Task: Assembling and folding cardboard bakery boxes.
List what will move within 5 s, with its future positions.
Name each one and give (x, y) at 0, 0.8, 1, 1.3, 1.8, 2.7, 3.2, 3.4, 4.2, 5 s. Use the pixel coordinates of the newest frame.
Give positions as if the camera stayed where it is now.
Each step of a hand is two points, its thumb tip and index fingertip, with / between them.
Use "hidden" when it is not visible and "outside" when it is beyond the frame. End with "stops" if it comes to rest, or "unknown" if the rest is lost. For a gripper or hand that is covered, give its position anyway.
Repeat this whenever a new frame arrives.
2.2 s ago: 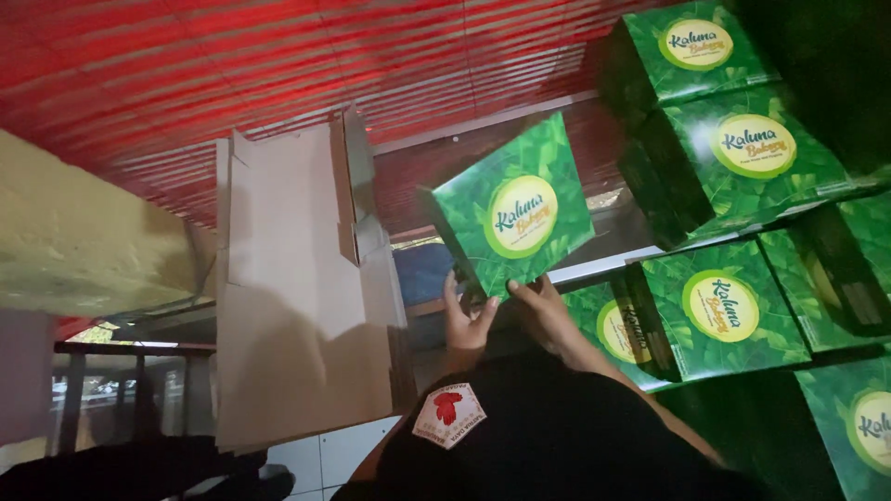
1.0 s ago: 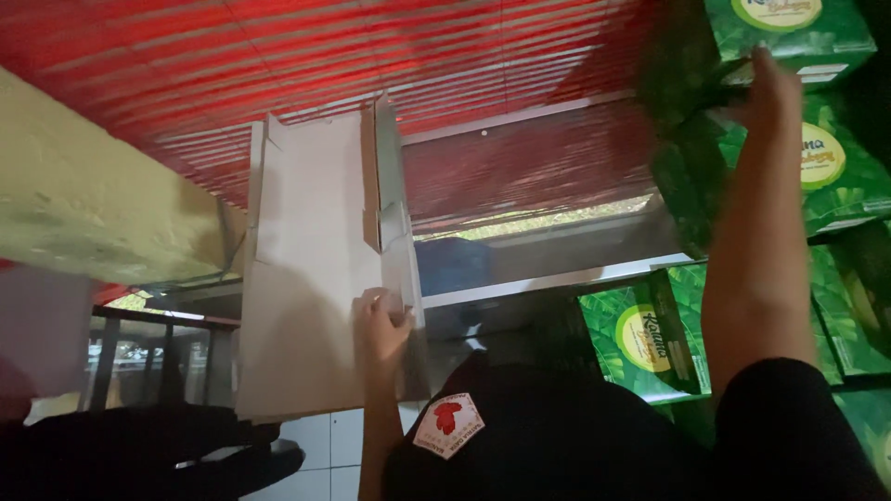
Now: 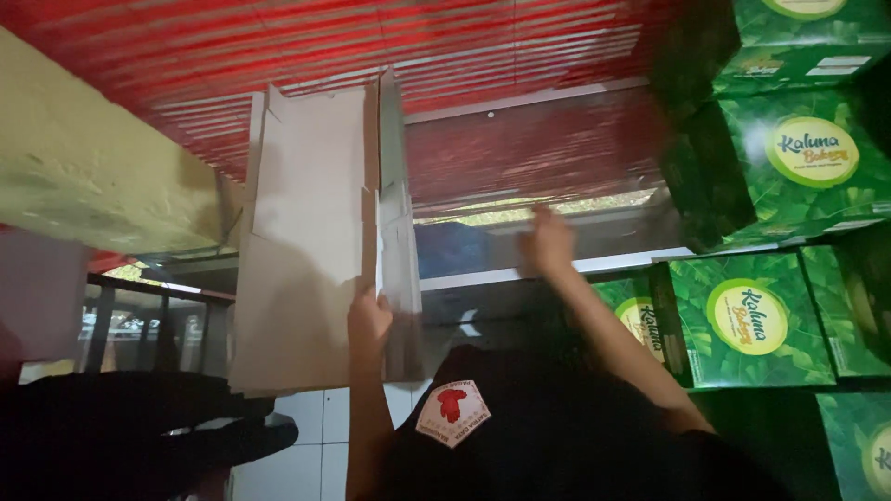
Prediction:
foldable green and white bakery box: (320, 239) (296, 166) (424, 176) (500, 187) (532, 201) (538, 197) (555, 194) (549, 202) (515, 231) (521, 240)
left hand: (384, 295)/(378, 292) (388, 283)/(390, 277) (518, 289)/(500, 240) (549, 319)/(547, 284) (543, 302)/(534, 303) (556, 292)/(550, 296) (566, 291)/(558, 299) (561, 293)/(554, 300) (577, 328)/(575, 325) (578, 184)/(563, 174)
right hand: (515, 240)/(522, 211) (433, 290)/(408, 278) (533, 249)/(492, 251) (555, 275)/(534, 280) (548, 311)/(541, 312) (561, 304)/(555, 304) (564, 307)/(558, 307) (576, 307)/(575, 308) (593, 313)/(594, 311) (578, 329)/(595, 320)

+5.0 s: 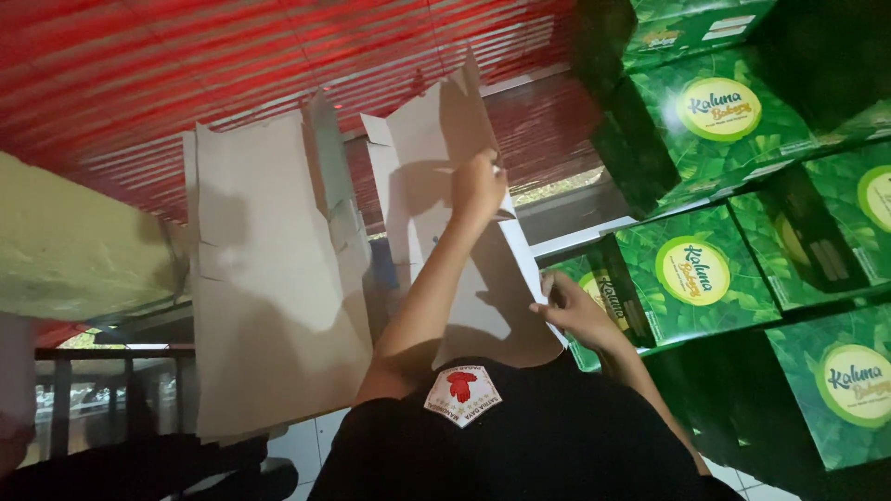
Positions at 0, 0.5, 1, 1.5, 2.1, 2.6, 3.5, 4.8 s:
foldable green and white bakery box: (457, 230) (472, 213) (478, 219) (479, 218) (474, 223) (472, 225) (489, 233) (465, 263)
left hand: (508, 169)/(494, 163) (518, 247)/(526, 233) (522, 261)/(528, 248) (527, 246)/(524, 239) (523, 245)/(515, 246) (525, 241)/(520, 241) (529, 265)/(519, 261) (526, 253)/(522, 244)
right hand: (534, 307)/(548, 296) (551, 256)/(553, 254) (541, 241)/(539, 244) (547, 244)/(542, 245) (542, 246)/(538, 247) (538, 246)/(534, 246) (572, 189)/(580, 175) (549, 233)/(554, 233)

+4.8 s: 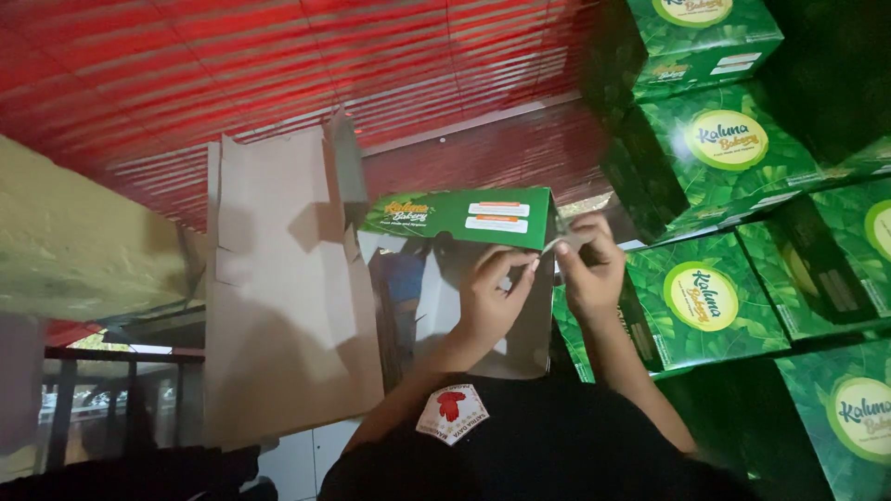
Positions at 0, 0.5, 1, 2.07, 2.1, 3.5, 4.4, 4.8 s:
foldable green and white bakery box: (473, 271) (476, 268) (473, 273) (502, 271) (506, 268) (557, 268) stops
left hand: (534, 264)/(530, 255) (537, 264)/(531, 256) (537, 268)/(529, 250) (469, 234)/(454, 222) (460, 233)/(441, 222) (475, 266)/(471, 254) (485, 272)/(472, 257) (488, 277)/(479, 267)
right hand: (557, 245)/(562, 246) (559, 247)/(567, 248) (554, 256)/(563, 250) (579, 266)/(600, 249) (587, 263)/(607, 246) (493, 282)/(497, 266) (503, 281)/(507, 262) (511, 273)/(510, 255)

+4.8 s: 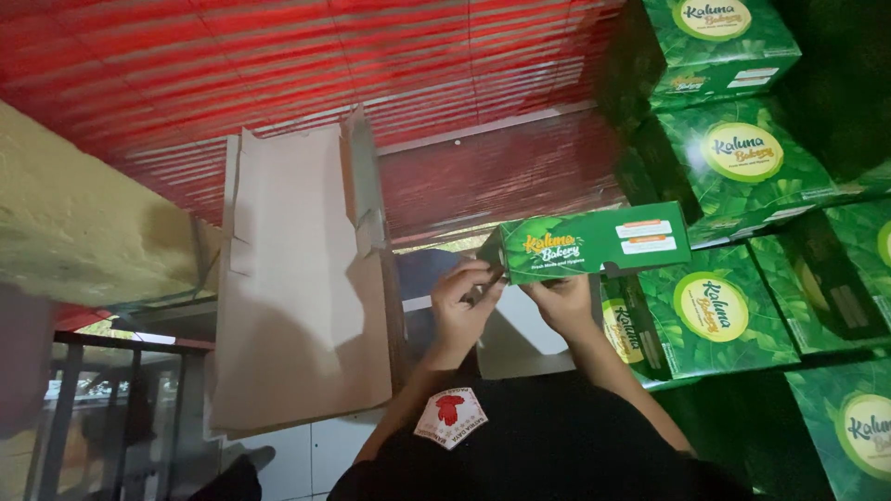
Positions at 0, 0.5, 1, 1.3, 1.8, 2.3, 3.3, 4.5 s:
foldable green and white bakery box: (574, 276) (572, 274) (537, 267) (542, 290) (579, 253) (582, 241) (566, 267) (564, 265)
left hand: (498, 282)/(490, 272) (508, 286)/(499, 281) (469, 264)/(463, 241) (467, 261)/(449, 239) (477, 284)/(483, 248) (457, 280)/(458, 258) (471, 273)/(473, 277) (484, 278)/(481, 266)
right hand: (520, 279)/(520, 261) (515, 258)/(515, 245) (477, 268)/(473, 255) (480, 259)/(477, 250) (483, 241)/(495, 227) (524, 227)/(527, 215) (492, 287)/(493, 275) (483, 250)/(479, 253)

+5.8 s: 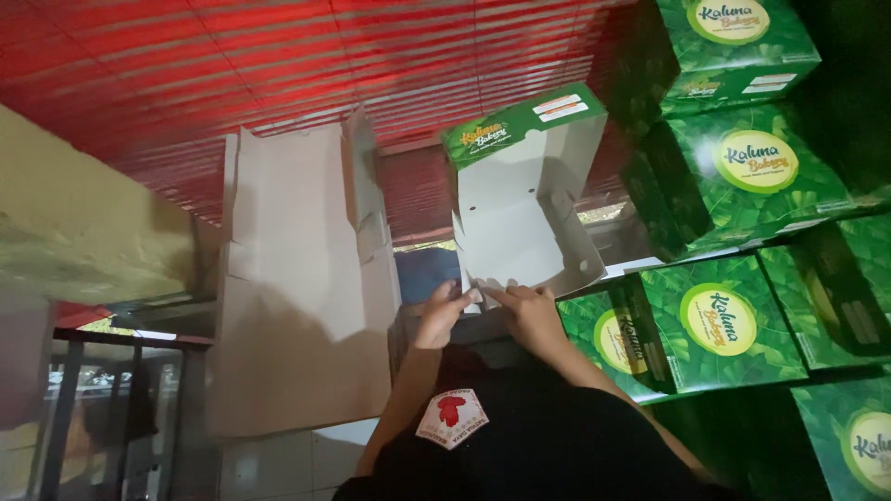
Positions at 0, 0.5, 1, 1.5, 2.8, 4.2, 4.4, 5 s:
foldable green and white bakery box: (522, 202) (519, 199) (519, 198) (518, 206) (520, 220) (521, 270) stops
left hand: (473, 295)/(470, 288) (477, 296)/(472, 287) (476, 298)/(464, 286) (471, 305)/(466, 301) (469, 257)/(436, 233) (469, 280)/(447, 268) (469, 284)/(449, 270) (463, 285)/(446, 271)
right hand: (507, 311)/(489, 289) (509, 314)/(490, 289) (495, 303)/(496, 301) (484, 310)/(485, 311) (574, 229)/(593, 218) (584, 272)/(582, 244) stops

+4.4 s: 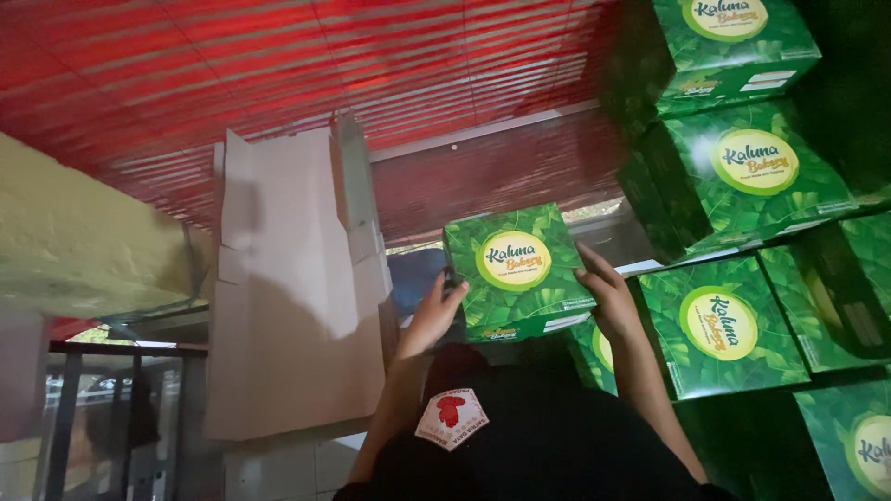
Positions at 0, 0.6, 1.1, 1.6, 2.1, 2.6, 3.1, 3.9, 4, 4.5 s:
foldable green and white bakery box: (518, 271) (513, 271) (511, 271) (512, 271) (475, 248) (644, 177) (748, 165) stops
left hand: (464, 285)/(444, 271) (458, 287)/(442, 272) (459, 291)/(448, 269) (460, 288)/(457, 276) (459, 304)/(433, 283) (457, 308)/(443, 280) (391, 315)/(369, 295) (367, 321)/(360, 302) (362, 317)/(359, 302) (331, 317)/(331, 331)
right hand: (580, 275)/(577, 247) (576, 275)/(576, 249) (571, 282)/(570, 256) (573, 282)/(573, 256) (582, 295)/(565, 277) (629, 272)/(634, 256) (708, 254)/(690, 247) (507, 282)/(499, 262) stops

